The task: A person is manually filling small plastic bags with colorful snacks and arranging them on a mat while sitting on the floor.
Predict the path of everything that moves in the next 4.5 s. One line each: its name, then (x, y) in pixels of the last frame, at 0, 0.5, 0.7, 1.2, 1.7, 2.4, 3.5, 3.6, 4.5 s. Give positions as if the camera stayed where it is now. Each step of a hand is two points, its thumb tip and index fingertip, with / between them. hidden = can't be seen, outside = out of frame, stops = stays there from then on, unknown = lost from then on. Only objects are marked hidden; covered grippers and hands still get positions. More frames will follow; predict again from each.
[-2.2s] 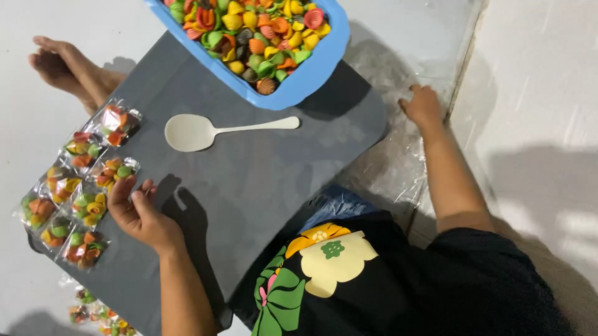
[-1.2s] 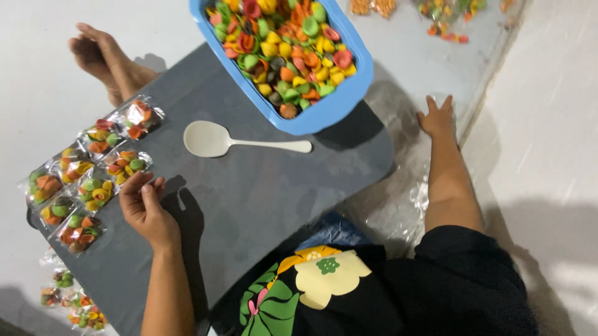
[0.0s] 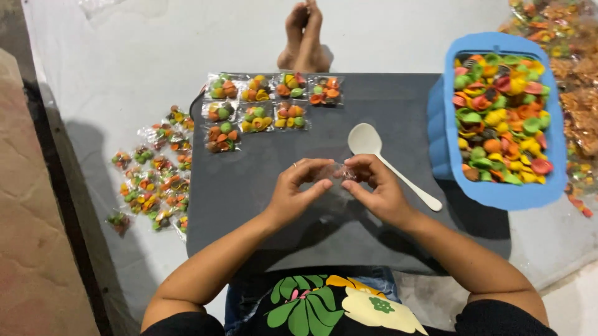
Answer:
small clear plastic bag: (338, 175) (325, 177) (326, 176) (325, 178) (319, 171) (333, 165) (327, 173) (327, 172) (322, 156)
left hand: (335, 185)/(332, 163) (316, 170)/(315, 165) (315, 170)/(314, 167) (317, 169)/(316, 168) (299, 156)/(302, 156) (319, 174)/(314, 152) (322, 177)/(322, 161) (321, 176)/(320, 158) (310, 167)/(306, 162)
right hand: (343, 184)/(346, 159) (332, 178)/(333, 165) (336, 172)/(338, 156) (339, 169)/(339, 168) (331, 182)/(329, 167) (359, 156)/(361, 146) (352, 139)/(352, 116) (350, 149)/(346, 135) (329, 159)/(329, 158)

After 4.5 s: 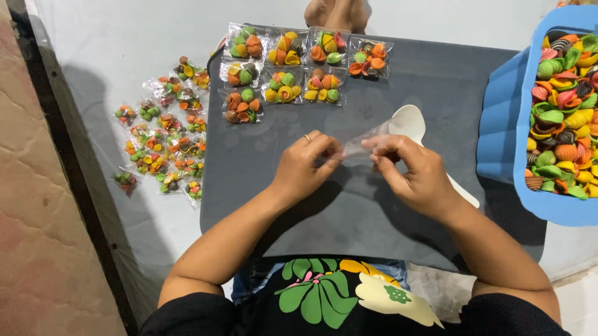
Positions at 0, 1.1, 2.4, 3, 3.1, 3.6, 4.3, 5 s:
white plastic spoon: (422, 146) (422, 146) (427, 150) (439, 150) (437, 150) (439, 166) outside outside
left hand: (341, 156)/(338, 151) (354, 187)/(360, 140) (342, 159)/(361, 138) (340, 152)/(356, 133) (339, 151)/(356, 133) (339, 150)/(355, 132) (343, 154)/(357, 137) (346, 159)/(361, 140)
right hand: (372, 154)/(372, 153) (369, 182)/(358, 155) (444, 173)/(446, 163) (442, 171)/(444, 161) (442, 169)/(445, 162) (453, 183)/(451, 180) outside outside

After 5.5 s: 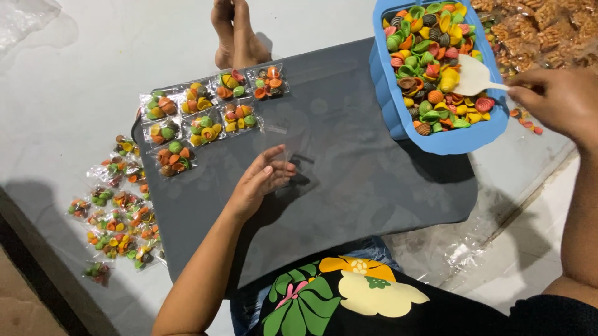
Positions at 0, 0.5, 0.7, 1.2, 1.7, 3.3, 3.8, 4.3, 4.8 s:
white plastic spoon: (495, 86) (517, 84) (509, 83) (376, 110) (310, 118) (479, 65) (480, 68) stops
small clear plastic bag: (285, 150) (286, 153) (284, 151) (283, 150) (273, 156) (268, 143) (267, 142) (268, 140) (276, 143)
left hand: (271, 168)/(284, 148) (273, 169)/(286, 150) (274, 169)/(287, 150) (275, 169)/(288, 148) (280, 182)/(283, 152) (273, 170)/(272, 145) (271, 161)/(265, 142) (269, 158)/(263, 139) (271, 165)/(272, 147)
right hand: (519, 91)/(523, 86) (537, 93)/(532, 88) (532, 93)/(525, 85) (400, 115)/(395, 104) (336, 120)/(321, 106) (489, 82)/(482, 65) unknown

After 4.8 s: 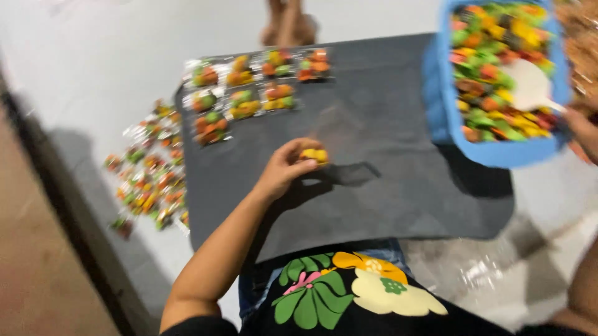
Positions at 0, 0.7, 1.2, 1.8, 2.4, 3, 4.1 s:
white plastic spoon: (555, 106) (542, 113) (408, 115) outside (586, 112) (581, 117) (596, 93)
small clear plastic bag: (324, 143) (336, 153) (331, 152) (322, 141) stops
left hand: (316, 164)/(319, 145) (324, 171)/(328, 152) (324, 171)/(329, 152) (318, 166)/(321, 144) (318, 167)/(321, 145) (319, 169)/(323, 147) (322, 170)/(326, 148)
right hand: (570, 114)/(566, 113) (562, 123)/(558, 116) (437, 119)/(437, 110) outside outside outside outside

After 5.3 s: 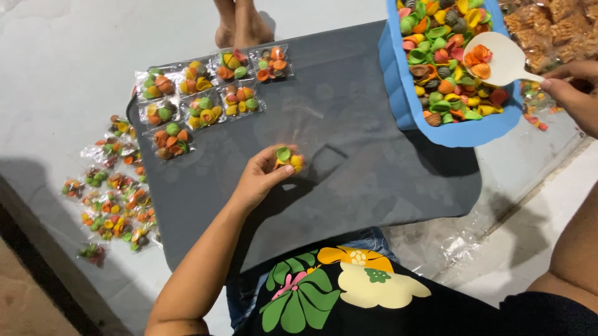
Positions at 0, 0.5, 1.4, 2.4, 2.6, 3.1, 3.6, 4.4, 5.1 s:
white plastic spoon: (530, 77) (393, 86) (512, 74) (479, 78) (464, 77) stops
small clear plastic bag: (294, 147) (295, 145) (283, 137) (271, 137) (275, 136) (280, 149) (284, 146) (286, 149) (289, 146)
left hand: (291, 171)/(294, 148) (291, 173)/(295, 149) (274, 158)/(274, 136) (275, 153)/(274, 133) (276, 149)/(273, 128) (287, 158)/(282, 142) (282, 154)/(282, 138) (273, 148)/(270, 141) (276, 153)/(276, 153)
right hand: (547, 84)/(545, 81) (413, 89)/(415, 80) (510, 95)/(506, 76) (484, 75)/(492, 77) (350, 135)/(348, 113) (286, 155)/(284, 137) (291, 147)/(296, 142) (295, 144)/(294, 138) (299, 135)/(298, 133)

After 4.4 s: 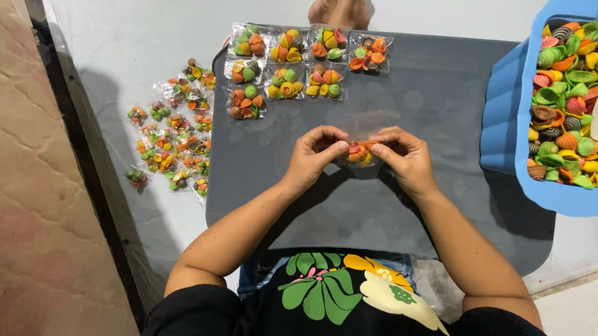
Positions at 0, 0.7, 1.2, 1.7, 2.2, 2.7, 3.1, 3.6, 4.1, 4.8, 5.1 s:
small clear plastic bag: (360, 149) (365, 148) (362, 148) (357, 152) (357, 155) (362, 148) (370, 127) (587, 66) (553, 58) (543, 60) (543, 60)
left hand: (347, 144)/(346, 136) (348, 150)/(347, 150) (353, 152)/(349, 135) (348, 145)/(349, 140) (341, 141)/(350, 135) (355, 149)/(353, 125) (377, 130)/(373, 113) (541, 57)/(555, 54) (519, 64)/(547, 39) (515, 70)/(538, 42) (515, 75)/(535, 46)
right hand: (371, 147)/(372, 141) (380, 140)/(379, 137) (375, 142)/(373, 138) (370, 147)/(369, 138) (375, 149)/(372, 145) (374, 142)/(378, 123) (405, 143)/(424, 108) (410, 208)/(427, 184) (412, 213)/(426, 192) (409, 213)/(421, 188) (409, 212)/(419, 187)

